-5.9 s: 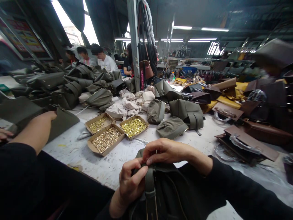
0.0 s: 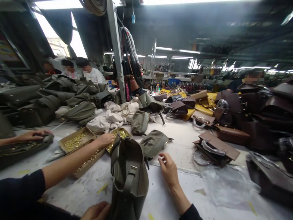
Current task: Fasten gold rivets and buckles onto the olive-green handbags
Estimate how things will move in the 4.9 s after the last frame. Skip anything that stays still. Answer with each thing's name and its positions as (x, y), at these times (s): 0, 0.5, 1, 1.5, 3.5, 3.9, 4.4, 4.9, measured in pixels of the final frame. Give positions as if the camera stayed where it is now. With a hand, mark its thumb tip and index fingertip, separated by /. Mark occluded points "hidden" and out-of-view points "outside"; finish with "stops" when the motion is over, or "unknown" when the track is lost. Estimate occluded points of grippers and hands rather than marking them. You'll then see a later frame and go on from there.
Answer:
olive-green handbag: hidden (122, 182) (124, 182) (126, 183) (130, 199) (110, 186) (114, 208) (122, 204)
olive-green zippered liner pouch: (154, 143) (156, 140) (162, 136) (169, 129) (143, 203) (121, 181) (128, 190) (134, 187)
right hand: (161, 159)/(158, 156) (152, 156)/(143, 153) (163, 148)/(158, 144) (175, 141)/(175, 140) outside outside/(111, 217) (132, 165)/(130, 166) (127, 163)/(128, 162)

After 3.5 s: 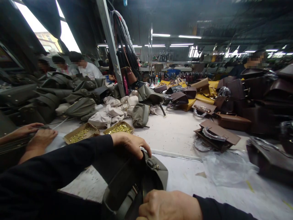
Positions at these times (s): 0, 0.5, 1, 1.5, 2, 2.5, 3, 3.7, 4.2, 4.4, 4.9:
olive-green handbag: (135, 183) (115, 174) (121, 192) (128, 188) (133, 181) (127, 180) (122, 182) (113, 185) (115, 182) (114, 181) (114, 178)
olive-green zippered liner pouch: (147, 186) (125, 169) (129, 177) (134, 175) (134, 181) (132, 176) (128, 177) (115, 179) (121, 172) stops
left hand: (138, 158)/(152, 159) (127, 138)/(127, 140) (128, 143)/(128, 146) (133, 141)/(130, 144) (131, 143)/(128, 148) (126, 143)/(133, 143) (130, 150)/(134, 150) (114, 151)/(118, 154) (115, 160)/(119, 163) stops
right hand: outside (122, 207)/(118, 199) (135, 154)/(134, 155) (130, 153)/(131, 152) (144, 153)/(139, 154) (142, 154)/(134, 157) (139, 159)/(131, 160) (121, 165)/(114, 166) (120, 136)/(120, 137) stops

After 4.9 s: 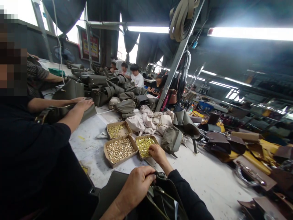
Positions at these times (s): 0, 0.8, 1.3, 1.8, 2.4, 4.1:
olive-green handbag: (144, 200) (153, 212) (154, 213) (152, 215) (151, 215) outside
olive-green zippered liner pouch: (160, 200) (163, 213) (167, 216) (167, 218) (165, 219) outside
small gold rivet: hidden (170, 158) (173, 178) (166, 178) (165, 179) hidden
left hand: (154, 176)/(155, 184) (158, 174)/(157, 176) (161, 176)/(160, 180) (162, 178)/(161, 182) (161, 179)/(162, 183) (162, 198)/(158, 208)
right hand: (149, 150)/(149, 151) (172, 162)/(171, 160) (174, 180)/(171, 180) (169, 184)/(166, 182) (168, 183)/(166, 183) outside

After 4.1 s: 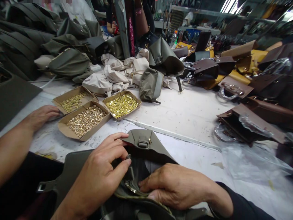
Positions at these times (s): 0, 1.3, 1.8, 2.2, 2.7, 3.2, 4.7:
olive-green handbag: (130, 177) (131, 181) (132, 177) (133, 174) (129, 188) (131, 190) (128, 191)
olive-green zippered liner pouch: (140, 193) (149, 192) (147, 186) (147, 184) (146, 198) stops
small gold rivet: hidden hidden hidden hidden (149, 164) (148, 160) (145, 159)
left hand: (129, 157)/(125, 167) (136, 161)/(135, 173) (137, 156)/(142, 158) (136, 155)/(142, 155) (134, 157)/(140, 157) (138, 159)/(145, 159) (138, 159)/(142, 161)
right hand: (148, 199)/(147, 198) (147, 147)/(141, 146) (148, 154)/(137, 153) (150, 154)/(141, 156) (153, 167)/(155, 168) (152, 163)/(152, 165) (153, 159)/(146, 155)

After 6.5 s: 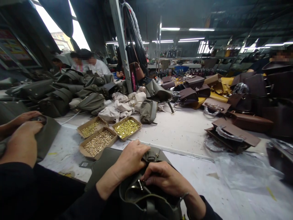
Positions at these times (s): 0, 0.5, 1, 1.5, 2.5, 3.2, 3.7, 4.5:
olive-green handbag: (140, 186) (144, 190) (144, 191) (142, 185) (141, 178) stops
olive-green zippered liner pouch: (142, 193) (147, 191) (156, 181) (151, 180) (147, 178) stops
left hand: (145, 158)/(150, 154) (153, 157)/(160, 155) (158, 150)/(159, 152) (154, 148)/(156, 149) (151, 147)/(154, 148) (152, 147)/(155, 148) (152, 146)/(155, 148) (146, 147)/(150, 146)
right hand: (144, 183)/(144, 184) (148, 178)/(149, 182) (161, 157)/(158, 161) (159, 158)/(152, 158) (157, 154)/(152, 156) (156, 153)/(151, 154) (157, 153)/(156, 156) (152, 156)/(153, 157)

